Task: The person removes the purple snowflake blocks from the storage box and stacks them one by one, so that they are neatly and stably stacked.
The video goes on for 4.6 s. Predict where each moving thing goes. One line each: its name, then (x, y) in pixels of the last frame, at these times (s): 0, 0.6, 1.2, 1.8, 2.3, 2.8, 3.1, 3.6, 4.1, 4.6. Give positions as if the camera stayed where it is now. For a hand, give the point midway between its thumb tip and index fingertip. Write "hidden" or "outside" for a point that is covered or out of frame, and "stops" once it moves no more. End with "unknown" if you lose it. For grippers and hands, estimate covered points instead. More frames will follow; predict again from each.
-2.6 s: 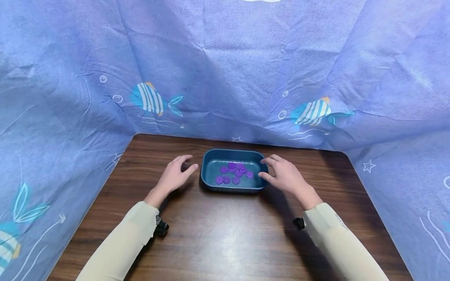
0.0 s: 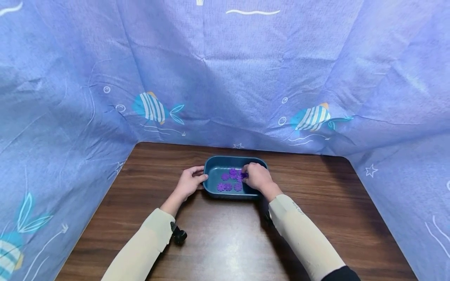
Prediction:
purple snowflake block: (244, 176) (245, 173) (254, 169) (267, 169) (281, 175) (290, 182) stops
right hand: (242, 178) (243, 174) (251, 170) (267, 170) (282, 176) (291, 183) stops

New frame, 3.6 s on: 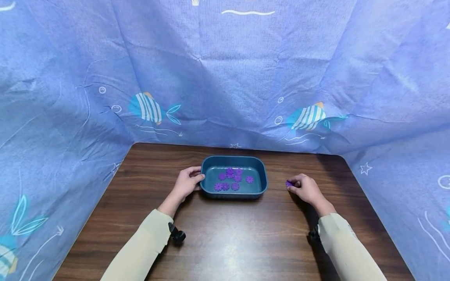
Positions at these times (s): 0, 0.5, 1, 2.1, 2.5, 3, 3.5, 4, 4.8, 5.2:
right hand: (290, 185) (290, 184) (289, 182) (261, 169) (251, 172) (246, 178) (246, 179) (247, 181) (246, 181) (246, 176)

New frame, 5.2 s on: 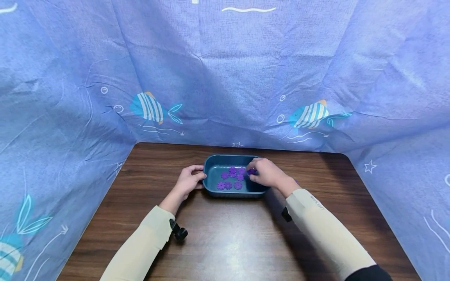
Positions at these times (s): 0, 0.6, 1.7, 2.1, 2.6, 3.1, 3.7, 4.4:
purple snowflake block: (252, 172) (264, 169) (290, 176) (291, 180) (291, 182) (291, 182) (291, 182) hidden
right hand: (248, 175) (263, 170) (291, 177) (294, 181) (293, 183) (293, 183) (292, 183) (290, 176)

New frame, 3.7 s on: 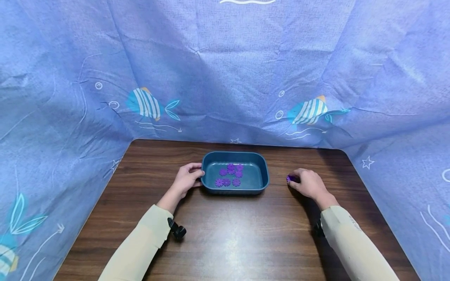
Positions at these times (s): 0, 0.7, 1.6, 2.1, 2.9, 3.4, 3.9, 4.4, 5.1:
right hand: (291, 180) (289, 173) (256, 166) (241, 174) (235, 182) (235, 183) (235, 183) (235, 182) (239, 178)

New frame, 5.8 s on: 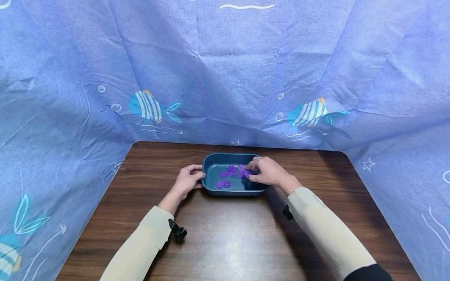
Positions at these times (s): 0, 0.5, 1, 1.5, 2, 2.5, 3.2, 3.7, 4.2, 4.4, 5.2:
purple snowflake block: (248, 173) (256, 170) (264, 170) (274, 172) (283, 175) (290, 180) stops
right hand: (247, 175) (256, 171) (264, 171) (275, 173) (286, 176) (294, 180) (295, 182) (295, 182) (294, 181) (294, 181) (288, 171)

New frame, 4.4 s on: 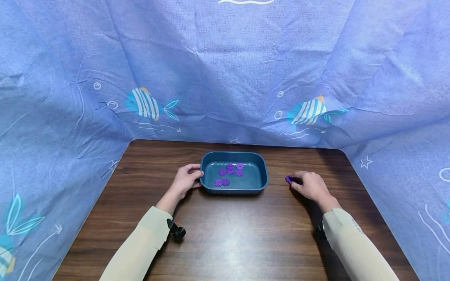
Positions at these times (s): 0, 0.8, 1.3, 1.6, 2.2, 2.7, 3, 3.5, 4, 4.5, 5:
purple snowflake block: (239, 173) (239, 173) (239, 173) (239, 173) (239, 173) (239, 173) (239, 173) (239, 174) (238, 174) (240, 170) (250, 165)
right hand: (293, 180) (287, 170) (264, 163) (252, 164) (240, 172) (238, 176) (238, 176) (237, 177) (236, 176) (238, 172) (250, 166)

